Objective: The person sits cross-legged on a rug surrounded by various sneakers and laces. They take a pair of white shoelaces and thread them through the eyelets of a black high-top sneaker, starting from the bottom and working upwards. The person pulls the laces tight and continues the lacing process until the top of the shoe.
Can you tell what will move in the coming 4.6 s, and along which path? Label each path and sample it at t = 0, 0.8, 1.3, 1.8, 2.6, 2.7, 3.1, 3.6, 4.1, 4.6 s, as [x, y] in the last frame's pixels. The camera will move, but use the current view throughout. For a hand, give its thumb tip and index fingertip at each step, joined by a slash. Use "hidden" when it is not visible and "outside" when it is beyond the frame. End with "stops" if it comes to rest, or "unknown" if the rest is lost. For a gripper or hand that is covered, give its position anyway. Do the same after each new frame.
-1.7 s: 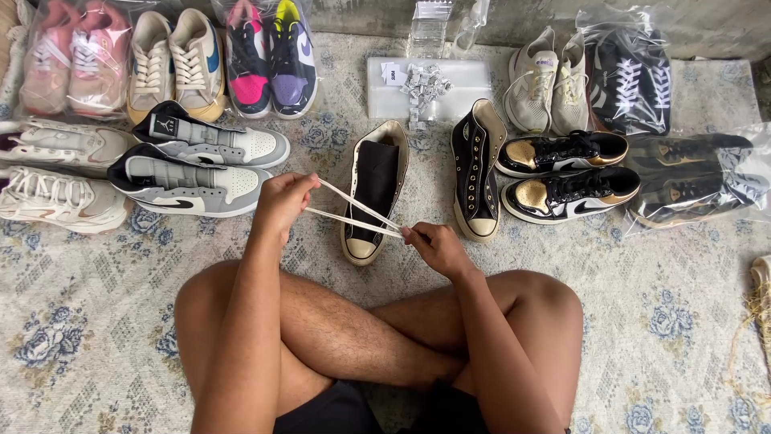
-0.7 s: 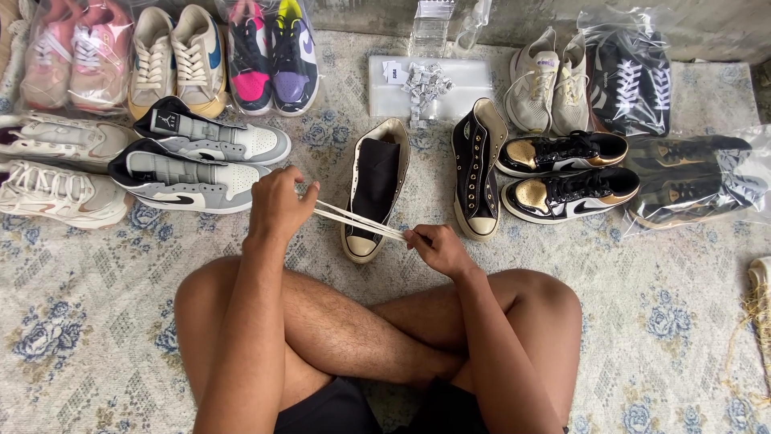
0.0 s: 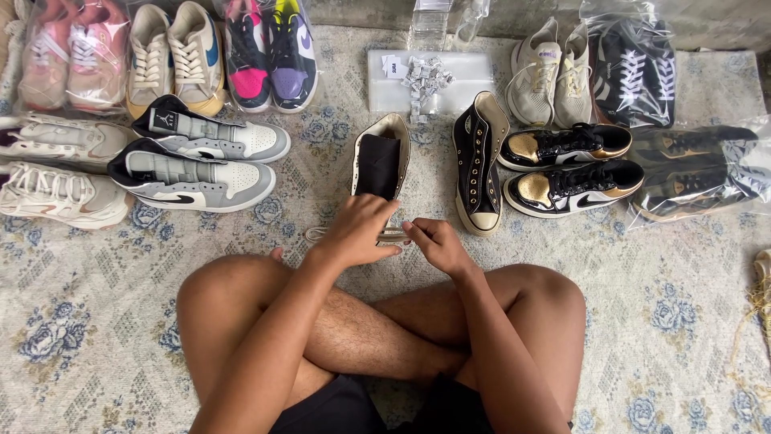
black high-top sneaker: [378, 178] [378, 178] [380, 197] [381, 189] [377, 190] [373, 192] [375, 189] [376, 198] [386, 204] [387, 194]
white shoelace: [390, 235] [414, 194] [437, 180] [461, 143] [449, 149] [447, 145] [437, 150] stops
left hand: [396, 246]/[398, 204] [388, 199]/[407, 200] [384, 157]/[391, 138] [388, 162]/[396, 158] [348, 237]/[325, 254] [350, 216]/[329, 230] [376, 202]/[352, 180] [369, 203]/[371, 196] [368, 201]/[381, 200] [369, 187]/[373, 192]
right hand: [408, 225]/[410, 247] [384, 230]/[389, 242] [429, 217]/[422, 231] [412, 212]/[433, 209] [425, 242]/[447, 210] [436, 240]/[452, 205] [424, 231]/[449, 205] [410, 225]/[420, 205] [405, 213]/[432, 171] [415, 204]/[437, 173]

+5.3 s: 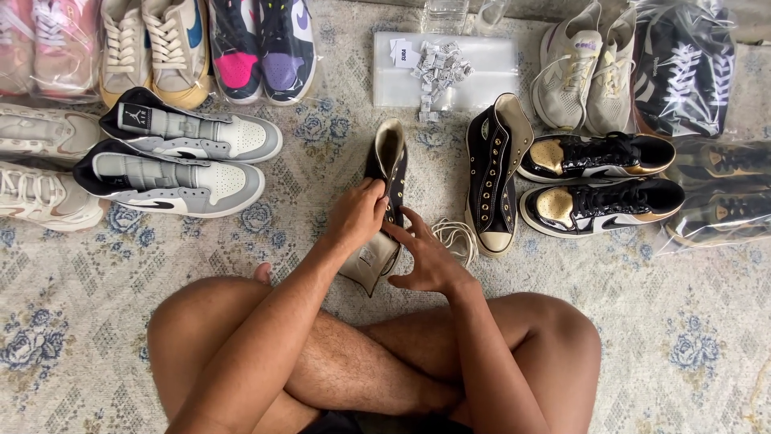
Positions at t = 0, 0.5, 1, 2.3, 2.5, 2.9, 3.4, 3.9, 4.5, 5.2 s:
left hand: [384, 201]/[380, 204] [358, 219]/[375, 172] [358, 220]/[370, 203] [376, 197]/[367, 204] [377, 201]/[368, 201] [376, 200]/[369, 198] [374, 197]/[368, 200] [367, 196]/[373, 193] stops
right hand: [394, 283]/[381, 223] [406, 246]/[385, 212] [421, 249]/[395, 206] [408, 213]/[411, 212] [404, 220]/[416, 208] [365, 256]/[378, 239] [342, 281]/[374, 226] [348, 262]/[371, 195] [348, 255]/[374, 197] [344, 279]/[375, 259]

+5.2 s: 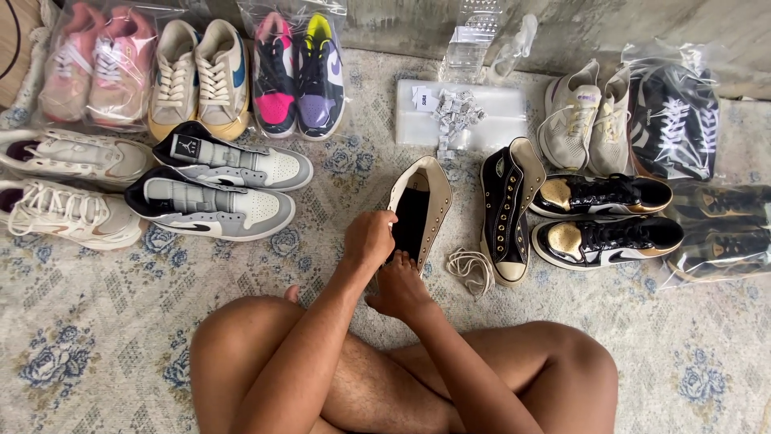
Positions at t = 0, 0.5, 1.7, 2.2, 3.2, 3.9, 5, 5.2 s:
white shoelace: [470, 270] [470, 270] [458, 248] [447, 258] [402, 255] [399, 268] [398, 241] [399, 238]
left hand: [388, 225]/[395, 218] [395, 233]/[393, 223] [389, 283]/[404, 264] [421, 267]/[422, 244] [319, 209]/[321, 206] [336, 199]/[335, 210] [259, 173]/[263, 175] [250, 174]/[260, 188]
right hand: [363, 302]/[391, 284] [427, 276]/[422, 263] [467, 258]/[465, 256] [456, 263]/[459, 256] [491, 242]/[483, 233] [476, 251]/[492, 225] [519, 241]/[513, 259] [534, 238]/[521, 251]

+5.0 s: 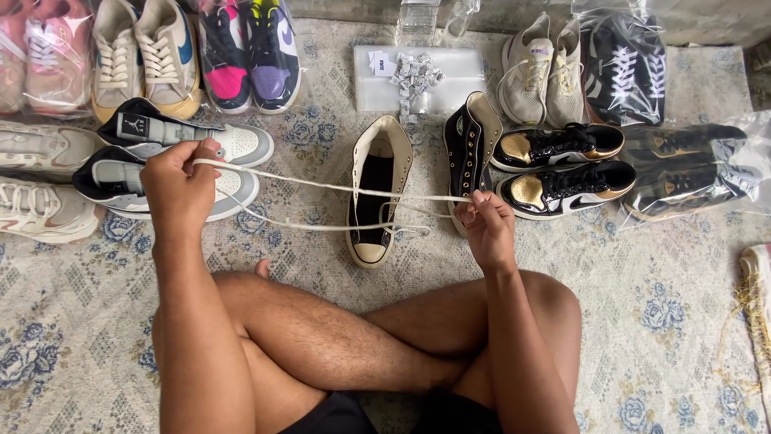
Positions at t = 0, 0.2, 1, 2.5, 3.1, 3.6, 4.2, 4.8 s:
white shoelace: [359, 200] [360, 197] [369, 212] [272, 200] [262, 218] [274, 218] stops
left hand: [211, 143]/[216, 145] [202, 145]/[216, 160] [211, 193]/[220, 163] [74, 173]/[80, 169] [350, 202]/[357, 190] [380, 220]/[381, 230] [382, 223]/[379, 231] [386, 231]/[382, 227]
right hand: [480, 195]/[476, 212] [494, 190]/[482, 204] [512, 184]/[501, 197] [413, 225]/[406, 226] [403, 226]/[397, 229] [403, 225]/[403, 221] [385, 232]/[392, 207] [400, 231]/[408, 229]

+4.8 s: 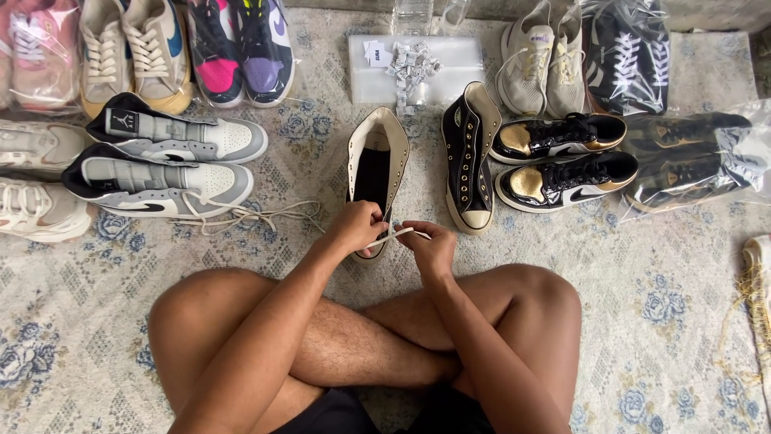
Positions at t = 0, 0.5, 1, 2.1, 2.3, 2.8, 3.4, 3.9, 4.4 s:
white shoelace: [272, 217] [272, 218] [272, 219] [272, 220] [276, 223] [299, 224] stops
left hand: [383, 227]/[380, 223] [375, 224]/[377, 217] [375, 230]/[383, 224] [357, 217]/[366, 215] [357, 216]/[367, 217] [358, 216]/[367, 215] [397, 212]/[398, 209] [406, 211]/[403, 232] [393, 228]/[393, 236]
right hand: [398, 228]/[406, 225] [397, 236]/[397, 229] [392, 234]/[393, 225] [384, 251]/[393, 248] [403, 249]/[411, 247] [472, 209]/[473, 230] [446, 212]/[453, 233] [427, 230]/[431, 245] [421, 232]/[425, 242]

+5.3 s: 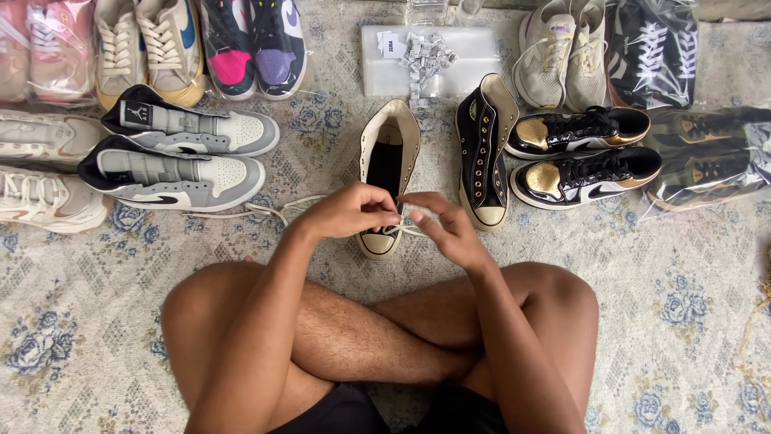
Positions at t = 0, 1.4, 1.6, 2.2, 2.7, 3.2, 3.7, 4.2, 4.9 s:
white shoelace: [400, 227] [398, 226] [403, 225] [426, 220] [414, 232] [409, 227] [445, 220] stops
left hand: [393, 221]/[393, 225] [391, 227]/[387, 228] [382, 221]/[382, 227] [334, 209]/[337, 218] [359, 219]/[362, 223] [377, 221]/[375, 226] [340, 211]/[341, 215] [335, 212]/[337, 210] [336, 211]/[342, 209]
right hand: [414, 213]/[402, 205] [398, 227]/[394, 228] [416, 226]/[419, 236] [500, 211]/[504, 221] [421, 233]/[431, 197] [428, 223]/[426, 232] [548, 182]/[541, 196] [584, 184]/[577, 194] [572, 190]/[561, 201]

